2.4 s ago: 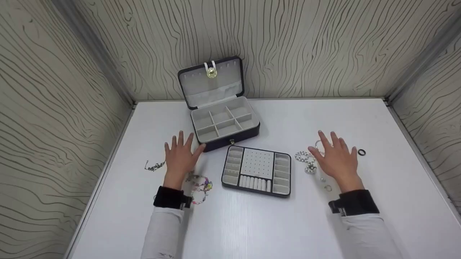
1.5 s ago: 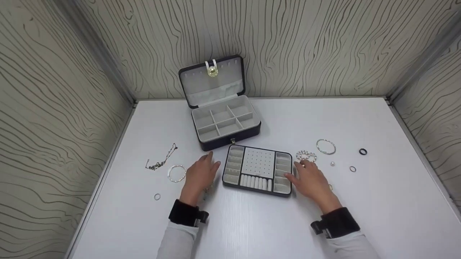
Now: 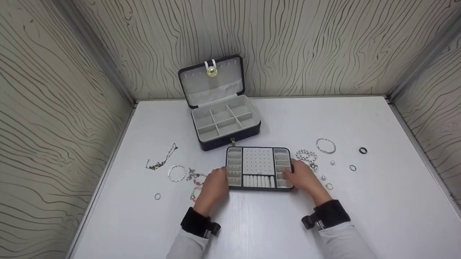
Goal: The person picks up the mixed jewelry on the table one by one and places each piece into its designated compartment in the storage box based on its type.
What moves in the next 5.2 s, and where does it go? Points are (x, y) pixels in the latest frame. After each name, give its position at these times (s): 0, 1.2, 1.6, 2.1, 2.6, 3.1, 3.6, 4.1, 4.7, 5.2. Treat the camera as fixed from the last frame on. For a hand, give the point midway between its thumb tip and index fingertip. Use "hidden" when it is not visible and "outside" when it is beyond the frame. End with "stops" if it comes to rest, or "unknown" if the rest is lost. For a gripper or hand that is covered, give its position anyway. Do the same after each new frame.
black ring: (363, 150) (363, 150) (363, 150) (363, 150) hidden hidden hidden (354, 149) (298, 157) (278, 172)
left hand: (231, 183) (232, 171) stops
right hand: (289, 173) (294, 170) (327, 158) (357, 153) unknown

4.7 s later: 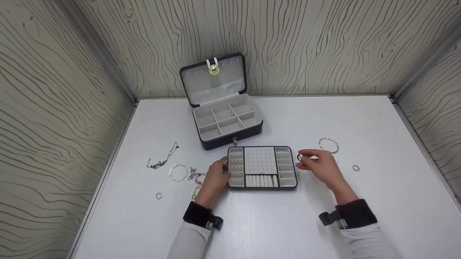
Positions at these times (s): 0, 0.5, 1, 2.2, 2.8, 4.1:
black ring: (300, 157) (280, 172) (273, 178) stops
right hand: (307, 161) (286, 175) (279, 182) (277, 184) (277, 185) (284, 186)

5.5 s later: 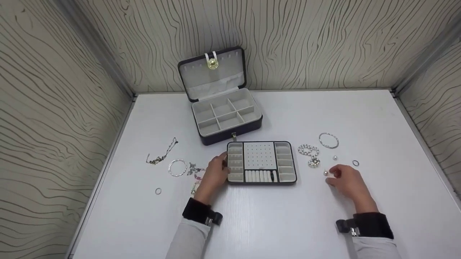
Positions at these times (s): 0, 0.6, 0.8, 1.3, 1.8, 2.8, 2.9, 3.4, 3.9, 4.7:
gold ring: hidden (331, 182) (326, 177) (310, 166) (296, 163) (272, 174) (271, 175) stops
right hand: (334, 183) (337, 189) (332, 183) (318, 174) (302, 169) (277, 179) (276, 179) (273, 178) stops

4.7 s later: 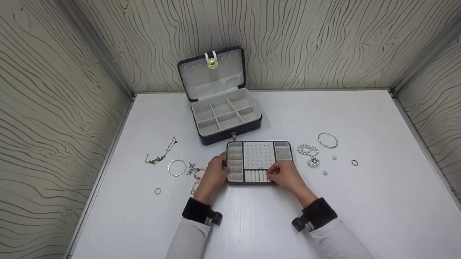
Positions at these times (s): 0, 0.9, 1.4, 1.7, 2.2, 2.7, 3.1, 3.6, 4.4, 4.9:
dark silver ring: (354, 163) (354, 163) (354, 162) (354, 162) (354, 162) (354, 163) (352, 164) (332, 153) (295, 156) (272, 168)
right hand: (273, 181) (299, 167) (349, 160) (360, 164) (360, 169) (360, 170) (357, 168) (339, 158) (300, 161) (278, 173)

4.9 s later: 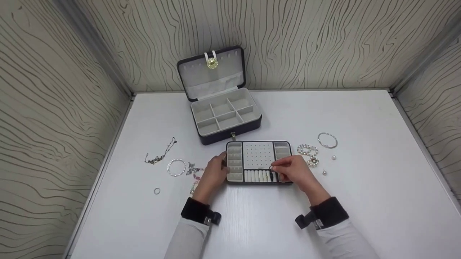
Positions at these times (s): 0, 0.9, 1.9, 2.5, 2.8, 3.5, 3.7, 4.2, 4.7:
dark silver ring: (272, 168) (264, 174) stops
left hand: (233, 165) (233, 165) (232, 165) (232, 166) (232, 166) (232, 165) (232, 165) (233, 165) (216, 170)
right hand: (278, 173) (269, 180) (268, 180) (267, 182) (269, 182) (296, 169) (298, 166) (297, 164) (296, 163)

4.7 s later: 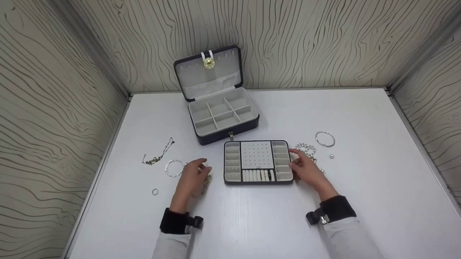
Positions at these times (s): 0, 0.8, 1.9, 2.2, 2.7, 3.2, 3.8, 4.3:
thin silver ring: (155, 192) (155, 192) hidden hidden hidden (163, 173) (211, 164) (240, 169)
left hand: (214, 170) (160, 194) (159, 198) (158, 197) (157, 197) (170, 181) (215, 169) (246, 176)

